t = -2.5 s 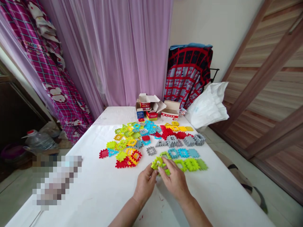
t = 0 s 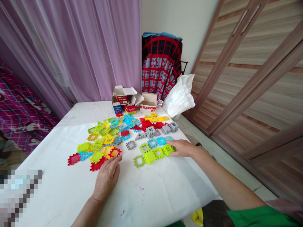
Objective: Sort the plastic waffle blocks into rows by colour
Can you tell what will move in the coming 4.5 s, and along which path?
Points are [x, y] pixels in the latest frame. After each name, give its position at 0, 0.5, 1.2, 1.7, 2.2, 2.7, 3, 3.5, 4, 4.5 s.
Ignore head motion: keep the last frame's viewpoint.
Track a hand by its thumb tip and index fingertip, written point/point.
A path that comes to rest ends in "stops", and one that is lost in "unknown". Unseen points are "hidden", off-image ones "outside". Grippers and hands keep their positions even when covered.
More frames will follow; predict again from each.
left hand: [118, 165]/[122, 158] [118, 164]/[121, 158] [117, 165]/[120, 163] [116, 165]/[120, 161] [134, 132]/[138, 128] [131, 132]/[131, 130] [119, 133]/[119, 134] [102, 129]/[98, 126] [103, 136]/[99, 131] [109, 154]/[111, 148]
right hand: [172, 154]/[165, 144] [169, 138]/[166, 137] [161, 145]/[158, 143] [159, 147]/[156, 145] [158, 143]/[155, 141] [137, 115]/[133, 113] [128, 118]/[129, 116] [119, 125]/[120, 127] [125, 127]/[125, 126] [128, 139]/[124, 139]

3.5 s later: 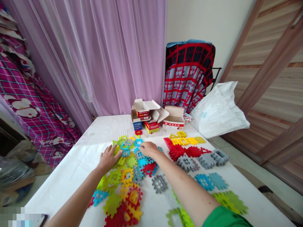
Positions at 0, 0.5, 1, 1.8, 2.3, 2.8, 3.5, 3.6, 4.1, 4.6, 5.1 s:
light blue waffle block: hidden hidden hidden hidden [143, 162] [149, 171] [162, 190] [163, 189] [166, 202] [159, 209] [161, 205]
left hand: [120, 151]/[116, 145] [121, 162]/[117, 153] [130, 197]/[133, 185] [138, 177]/[139, 173] [144, 165]/[143, 164] unknown
right hand: [140, 147]/[140, 149] [148, 151]/[148, 149] [160, 183]/[153, 181] [193, 180]/[185, 174] [191, 181]/[183, 175] [179, 189]/[175, 179] [164, 201]/[168, 182] [164, 201]/[167, 181] [173, 200]/[162, 189] [162, 213]/[158, 196] [164, 214]/[159, 191]

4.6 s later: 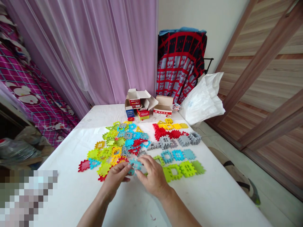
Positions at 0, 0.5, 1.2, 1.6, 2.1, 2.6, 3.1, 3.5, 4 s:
light blue waffle block: [135, 166] [137, 165] [164, 155] [165, 157] [165, 157] [165, 156] [163, 157] [159, 158] [154, 160]
grey waffle block: hidden hidden hidden hidden hidden hidden [134, 136] [134, 136] [127, 136]
left hand: [132, 165]/[132, 169] [137, 165]/[136, 169] [136, 170]/[140, 171] [137, 172]/[140, 172] [138, 172]/[141, 172] [139, 172]/[141, 172] [131, 168]/[135, 168] [97, 155]/[100, 152] [98, 154]/[101, 151]
right hand: [138, 170]/[136, 160] [141, 172]/[139, 158] [170, 161]/[167, 150] [174, 161]/[169, 153] [172, 162]/[166, 153] [173, 161]/[165, 152] [172, 156]/[167, 153] [153, 152]/[149, 151] [128, 140]/[128, 134]

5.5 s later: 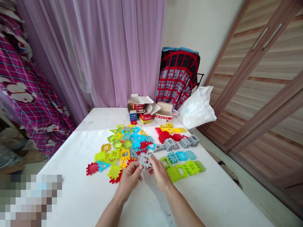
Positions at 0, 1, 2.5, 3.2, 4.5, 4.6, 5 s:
grey waffle block: [146, 160] [144, 172] [167, 149] [169, 142] stops
left hand: [143, 165]/[142, 167] [140, 164]/[140, 171] [147, 169]/[146, 167] [147, 170]/[146, 170] [125, 160]/[125, 159] [117, 158]/[117, 156] [101, 156]/[102, 153]
right hand: [149, 157]/[144, 162] [149, 183]/[145, 166] [170, 157]/[165, 146] [175, 144]/[168, 136] [149, 160]/[145, 161] [141, 168]/[137, 170] [139, 174]/[135, 175]

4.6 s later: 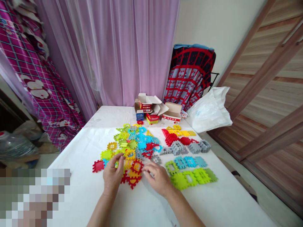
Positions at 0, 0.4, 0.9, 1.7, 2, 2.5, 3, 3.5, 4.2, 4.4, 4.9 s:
grey waffle block: [139, 153] [139, 153] [139, 153] [139, 153] [140, 155] [139, 154] [141, 163] [146, 162] [148, 168] [158, 157] [168, 147]
left hand: [123, 158]/[123, 156] [108, 154]/[108, 151] [109, 155]/[110, 151] [119, 155]/[122, 153] [124, 156]/[126, 154] [129, 156]/[130, 155] [139, 161]/[136, 162] [140, 164]/[138, 161] [148, 167]/[145, 173] [144, 164]/[142, 168] [139, 161]/[139, 164]
right hand: [147, 171]/[142, 172] [145, 176]/[140, 177] [144, 176]/[140, 176] [147, 161]/[146, 161] [146, 161]/[146, 160] [144, 159]/[145, 159] [144, 167]/[143, 162] [154, 159]/[150, 160] [153, 168]/[150, 166] [161, 160]/[158, 159] [168, 150]/[167, 152]

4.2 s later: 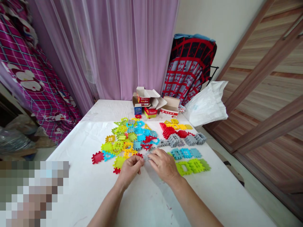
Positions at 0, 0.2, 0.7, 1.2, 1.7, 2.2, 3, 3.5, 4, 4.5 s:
grey waffle block: [146, 158] [156, 148] [166, 139] [166, 139] [174, 139] [174, 139] [174, 139] [174, 139] hidden hidden
grey waffle block: [153, 152] [153, 152] [153, 152] [153, 152] [153, 153] [145, 159] [144, 156] [154, 151] [175, 138] [175, 138]
left hand: [145, 158]/[142, 163] [142, 155]/[140, 159] [137, 152]/[137, 155] [136, 152]/[136, 155] [133, 150]/[133, 154] [139, 154]/[138, 151] [138, 153]/[137, 158] [137, 152]/[139, 156] [134, 150]/[138, 154] [134, 150]/[138, 154]
right hand: [151, 159]/[148, 157] [158, 151]/[156, 151] [165, 142]/[164, 144] [166, 144]/[164, 145] [154, 160]/[155, 158] [149, 162]/[150, 163] [149, 160]/[148, 149] [157, 155]/[159, 145] [176, 139]/[181, 137] [175, 139]/[181, 136]

